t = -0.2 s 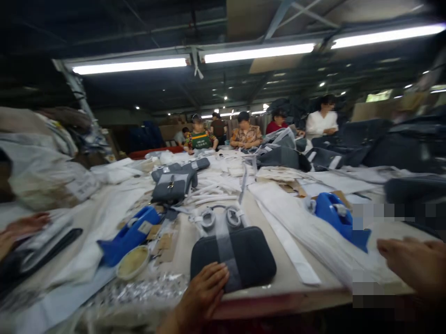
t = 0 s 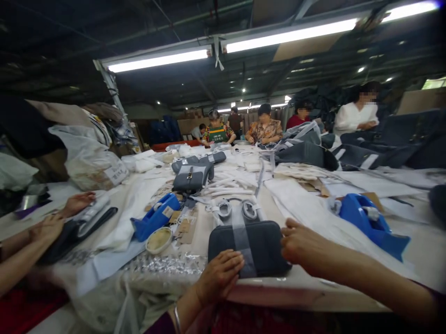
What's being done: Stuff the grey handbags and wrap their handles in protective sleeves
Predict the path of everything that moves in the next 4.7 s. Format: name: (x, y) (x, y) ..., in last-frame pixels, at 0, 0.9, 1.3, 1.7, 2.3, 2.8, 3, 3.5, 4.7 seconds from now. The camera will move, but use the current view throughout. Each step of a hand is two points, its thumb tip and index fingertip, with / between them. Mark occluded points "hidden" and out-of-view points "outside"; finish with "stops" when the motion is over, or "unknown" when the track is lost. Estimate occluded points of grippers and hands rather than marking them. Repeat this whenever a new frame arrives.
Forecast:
piece of clear tape: hidden (236, 252) (233, 255) (236, 255) (240, 254) (244, 253) (244, 252) (246, 257) (245, 263)
left hand: (237, 277)/(250, 265) (238, 277)/(251, 266) (239, 276)/(251, 265) (237, 276)/(250, 265) (238, 276)/(251, 266) (238, 283)/(252, 273) (228, 258)/(233, 241) (219, 232)/(213, 224) (217, 239)/(211, 230)
right hand: (298, 253)/(299, 263) (241, 252)/(243, 254) (235, 250)/(236, 252) (242, 228)/(240, 218) (240, 243)/(241, 236) (255, 219)/(250, 213) (265, 214)/(271, 203) (265, 216)/(266, 212) (266, 223)/(266, 219)

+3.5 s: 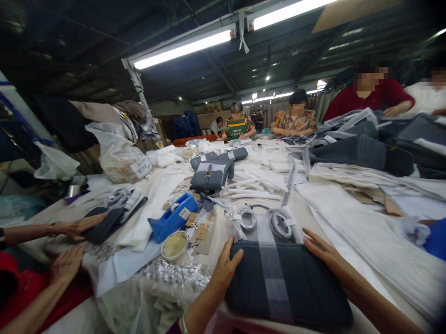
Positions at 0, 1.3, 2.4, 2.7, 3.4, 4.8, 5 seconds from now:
grey handbag with wrapped straps: (279, 274) (273, 270) (273, 262) stops
brown paper hang tag: hidden hidden hidden hidden (203, 226) (285, 193) (290, 186)
left hand: (241, 250)/(233, 236) (239, 259)/(230, 243) (261, 212)/(261, 211) (212, 212)/(214, 213) (202, 218)/(204, 217) (282, 159)/(280, 160) (281, 155)/(277, 157)
right hand: (305, 238)/(303, 229) (304, 246)/(302, 238) (265, 211)/(263, 208) (274, 199)/(273, 202) (275, 196)/(273, 199) (280, 177)/(279, 181) (290, 170)/(288, 177)

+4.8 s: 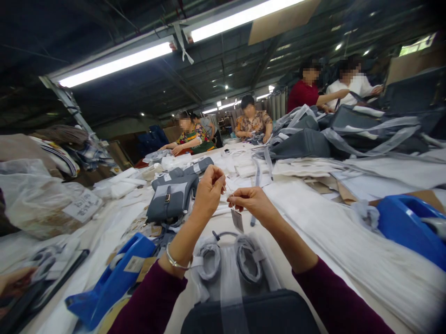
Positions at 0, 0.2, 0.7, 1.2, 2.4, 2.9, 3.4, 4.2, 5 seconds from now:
brown paper hang tag: (237, 220) (241, 210) (252, 212) hidden (253, 223) (243, 222) (234, 221) (233, 225) (240, 216)
left hand: (226, 178)/(224, 179) (223, 173)/(220, 176) (222, 207)/(220, 208) (222, 243)/(230, 236) (225, 232)/(224, 223) (224, 224)/(218, 222) (219, 226)/(212, 222) (228, 225)/(229, 228) (239, 232)/(243, 231)
right hand: (229, 199)/(230, 204) (237, 190)/(239, 197) (241, 196)/(241, 201) (238, 235)/(239, 234) (242, 229)/(234, 229) (246, 225)/(234, 218) (234, 220)/(237, 221) (239, 237)/(231, 229) (243, 212)/(238, 217)

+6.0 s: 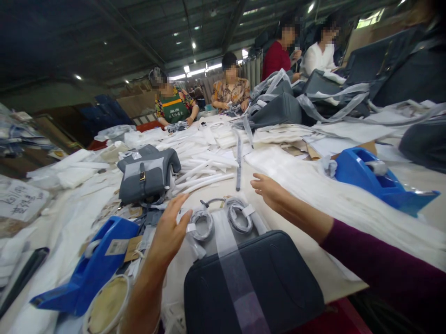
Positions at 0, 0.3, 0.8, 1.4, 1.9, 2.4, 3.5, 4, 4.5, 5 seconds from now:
grey handbag with wrapped straps: (245, 274) (245, 274) (238, 263) (236, 262) (235, 259) (240, 263) (256, 308) (259, 289) (251, 300) (239, 315)
piece of clear tape: (247, 307) (247, 307) (241, 286) (239, 281) (238, 283) (238, 283) (263, 319) (265, 305) (259, 314) (251, 325)
left hand: (192, 210)/(191, 195) (181, 286)/(171, 264) (197, 262)/(189, 247) (220, 262)/(220, 238) (219, 262)/(221, 238) (207, 262)/(201, 237) (203, 313)/(189, 284) unknown

